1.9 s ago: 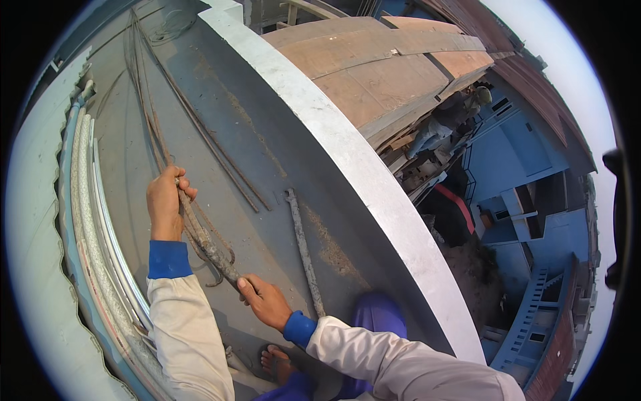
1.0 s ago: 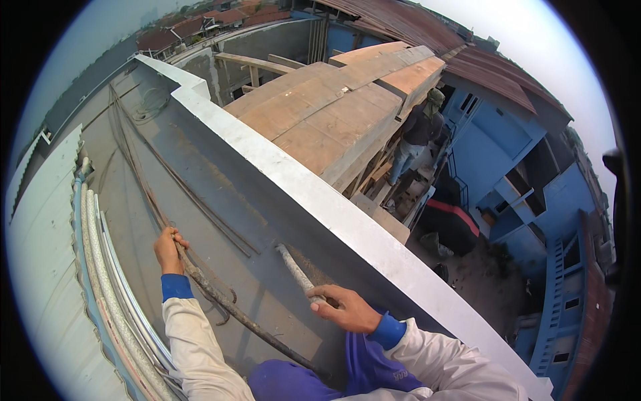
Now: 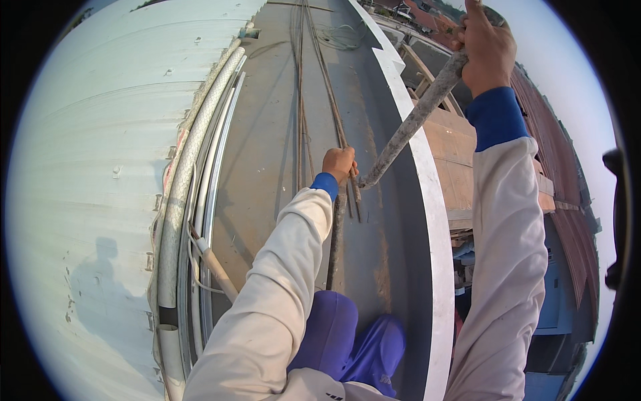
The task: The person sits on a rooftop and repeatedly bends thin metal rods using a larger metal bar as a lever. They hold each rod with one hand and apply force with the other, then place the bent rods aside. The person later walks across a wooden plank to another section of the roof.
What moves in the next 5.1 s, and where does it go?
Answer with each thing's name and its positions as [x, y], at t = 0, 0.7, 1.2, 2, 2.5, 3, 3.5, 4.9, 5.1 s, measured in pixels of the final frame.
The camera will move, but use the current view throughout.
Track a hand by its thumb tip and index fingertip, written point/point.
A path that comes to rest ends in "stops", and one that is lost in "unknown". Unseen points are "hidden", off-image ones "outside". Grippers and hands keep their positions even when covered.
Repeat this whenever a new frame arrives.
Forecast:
light gray mottled bending pipe: [416, 118] [439, 138] [449, 145] [422, 242] [427, 247] [419, 248] [428, 263] [373, 257] [375, 261]
long dark metal bending bar: [337, 246] [339, 246] [340, 247] [345, 250] [345, 252] hidden hidden [332, 263] [335, 267]
thin rusty metal rod: [329, 88] [333, 94] [329, 93] [345, 105] [343, 101] [341, 108] [349, 125] [331, 102] [335, 105]
left hand: [350, 150]/[354, 162] [355, 151]/[359, 164] [355, 152]/[359, 163] [366, 157]/[368, 171] [366, 156]/[370, 172] [369, 162]/[372, 175] [372, 159]/[374, 172] [336, 159]/[341, 172] [344, 160]/[347, 171]
right hand: [475, 4]/[467, 24] [525, 36]/[518, 58] [570, 57]/[564, 93] [517, 341]/[505, 338] [490, 307]/[473, 286] [444, 318]/[453, 319] [433, 350]/[435, 345] [395, 325]/[405, 326] [397, 327]/[407, 329]

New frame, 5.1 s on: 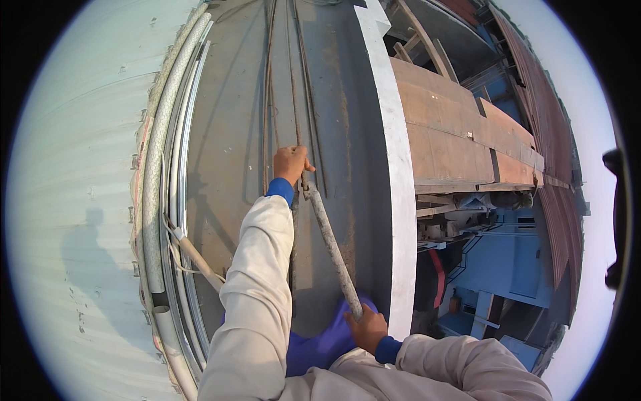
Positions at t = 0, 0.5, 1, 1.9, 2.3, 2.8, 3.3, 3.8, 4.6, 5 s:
light gray mottled bending pipe: [333, 248] [284, 253] [290, 250] [280, 242] [284, 232] [278, 234] [281, 235] [291, 238] [283, 231] [273, 218]
long dark metal bending bar: [293, 256] [277, 229] [280, 247] [273, 229] [279, 245] [277, 241] [278, 239] [283, 234] [281, 240] [278, 231]
thin rusty metal rod: [293, 88] [283, 112] [277, 93] [287, 82] [281, 95] [290, 97] [295, 90] [291, 87] [290, 98] [303, 99]
left hand: [303, 149]/[306, 159] [273, 145]/[278, 153] [278, 147]/[280, 154] [271, 143]/[272, 149] [278, 147]/[280, 154] [276, 144]/[276, 150] [282, 145]/[283, 150] [291, 146]/[294, 153] [287, 147]/[289, 154] [285, 144]/[286, 152]
right hand: [347, 315]/[358, 315] [292, 320]/[299, 322] [294, 315]/[307, 319] [288, 302]/[300, 306] [297, 298]/[304, 295] [292, 294]/[300, 293] [292, 302]/[301, 300] [293, 306]/[302, 306] [290, 291]/[298, 287] [282, 276]/[290, 273]

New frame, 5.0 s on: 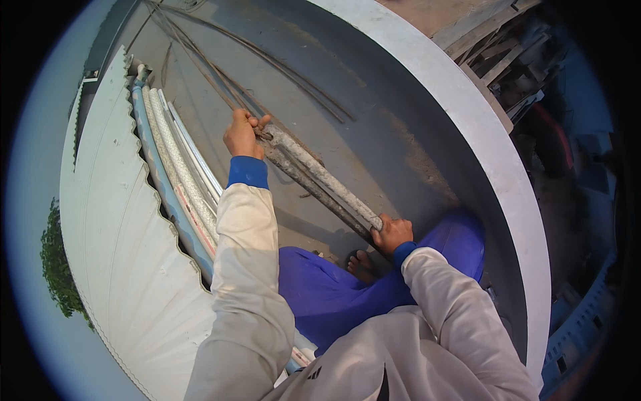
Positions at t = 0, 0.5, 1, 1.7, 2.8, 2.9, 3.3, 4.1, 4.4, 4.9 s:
light gray mottled bending pipe: [324, 176] [321, 175] [392, 154] [396, 162] stops
long dark metal bending bar: [314, 190] [315, 187] [327, 198] [290, 167] [316, 183] [317, 191] [330, 202] [308, 226] [318, 220] [318, 205]
thin rusty metal rod: [203, 72] [204, 60] [200, 54] [173, 61] [198, 61] [199, 61] [218, 88] stops
thin rusty metal rod: [287, 68] [287, 68] [287, 68] [287, 68] [287, 68] [287, 68] [287, 68] [228, 48] [215, 50] [173, 72]
left hand: [243, 112]/[249, 116] [245, 106]/[251, 111] [240, 104]/[246, 110] [212, 83]/[218, 90] [227, 104]/[255, 98] [224, 111]/[253, 109] [223, 114]/[265, 111] [238, 118]/[283, 120] [244, 113]/[291, 118] [234, 112]/[277, 108]
right hand: [372, 230]/[381, 222] [367, 228]/[375, 221] [405, 208]/[412, 204] [331, 222]/[337, 219] [356, 240]/[367, 239] [356, 243]/[367, 241] [365, 183]/[372, 188] [349, 115]/[356, 110] [347, 117]/[354, 113] [302, 93]/[315, 91]

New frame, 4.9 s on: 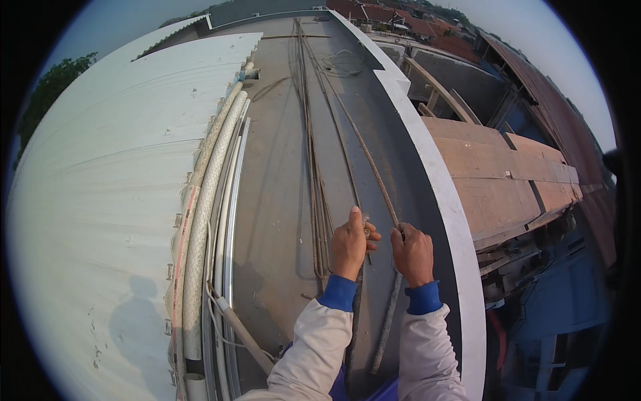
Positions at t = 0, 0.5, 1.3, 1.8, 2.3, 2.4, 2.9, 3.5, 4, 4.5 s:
light gray mottled bending pipe: [387, 323] [387, 323] [387, 323] [387, 323] [387, 323] [387, 323] [387, 323] [387, 323] [387, 323] [437, 332]
long dark metal bending bar: [355, 316] [359, 321] [358, 278] [372, 279] [390, 285] [394, 281] [393, 282] [361, 296] [352, 296] [358, 318]
thin rusty metal rod: [361, 140] [385, 157] [361, 146] [358, 153] [362, 159] [363, 160] [362, 165] [360, 159] [357, 154] [362, 158]
left hand: [355, 208]/[374, 231] [354, 204]/[371, 208] [353, 195]/[371, 202] [376, 204]/[391, 215] [398, 212]/[408, 216] [400, 213]/[409, 217] [399, 214]/[409, 218] [374, 205]/[374, 223] [356, 209]/[354, 220] [359, 215]/[358, 223]
right hand: [395, 234]/[398, 239] [373, 260]/[377, 261] [349, 301]/[341, 309] [364, 301]/[358, 317] [382, 309]/[373, 319] [382, 310]/[372, 315] [378, 319]/[370, 316] [354, 314]/[351, 330] [350, 311]/[346, 317] [371, 353]/[363, 361]

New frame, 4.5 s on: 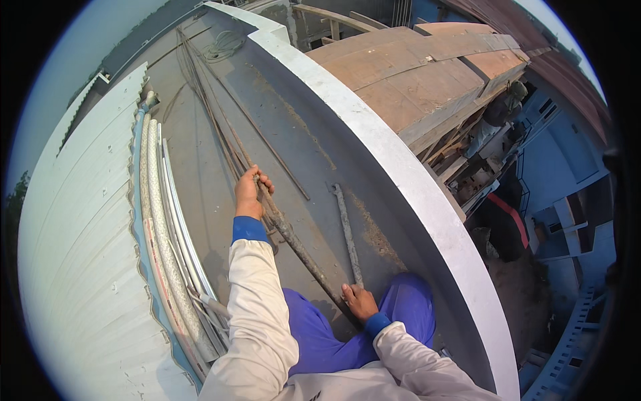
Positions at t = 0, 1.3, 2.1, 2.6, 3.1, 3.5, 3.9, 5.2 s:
light gray mottled bending pipe: [349, 238] [377, 237] [353, 225] [368, 119] [298, 94] [297, 95] [298, 97] [324, 114]
long dark metal bending bar: [303, 256] [307, 256] [305, 256] [314, 256] [319, 254] [323, 261] stops
thin rusty metal rod: [226, 120] [226, 121] [228, 119] [231, 132] [225, 133] [228, 134] [229, 132] [226, 128]
left hand: [254, 165]/[257, 173] [260, 164]/[263, 171] [257, 163]/[260, 170] [270, 162]/[277, 167] [275, 160]/[284, 164] stops
right hand: [344, 284]/[346, 294] [388, 253]/[399, 245] [335, 212]/[346, 218] unknown

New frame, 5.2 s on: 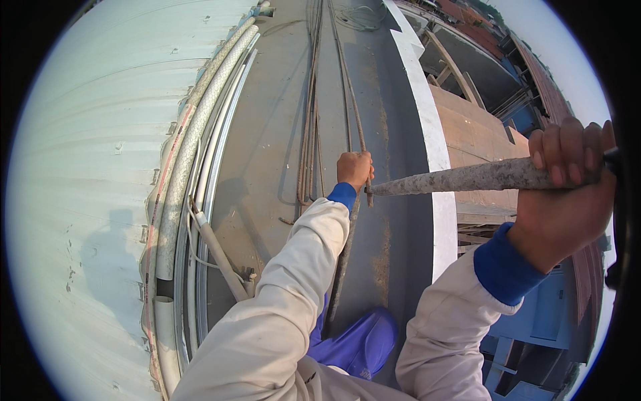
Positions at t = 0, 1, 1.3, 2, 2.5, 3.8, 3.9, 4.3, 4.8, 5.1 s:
light gray mottled bending pipe: [471, 177] [471, 296] [462, 265] [459, 242] [465, 244] [436, 256] [438, 256] [416, 266] [393, 269] [388, 273]
long dark metal bending bar: [344, 261] [342, 255] [343, 255] [351, 264] [350, 266] [357, 258] [354, 268] [350, 271] stops
thin rusty metal rod: [352, 95] [363, 91] [357, 90] [361, 100] [360, 97] [361, 100] [364, 104] [358, 114] [356, 117] [344, 118]
left hand: [366, 155]/[371, 165] [369, 151]/[370, 160] [366, 152]/[370, 161] [382, 159]/[385, 170] [382, 158]/[385, 168] [383, 160]/[388, 175] [385, 162]/[389, 176] [373, 167]/[376, 184] [361, 177]/[360, 192] [356, 185]/[350, 198]
right hand: [604, 140]/[588, 170] [516, 364]/[500, 351] [545, 331]/[520, 334] [564, 287]/[537, 308] [564, 291]/[536, 308] [502, 354]/[475, 364] [497, 351]/[479, 335] [445, 362]/[460, 345] [403, 372]/[418, 373] [397, 362]/[405, 376]

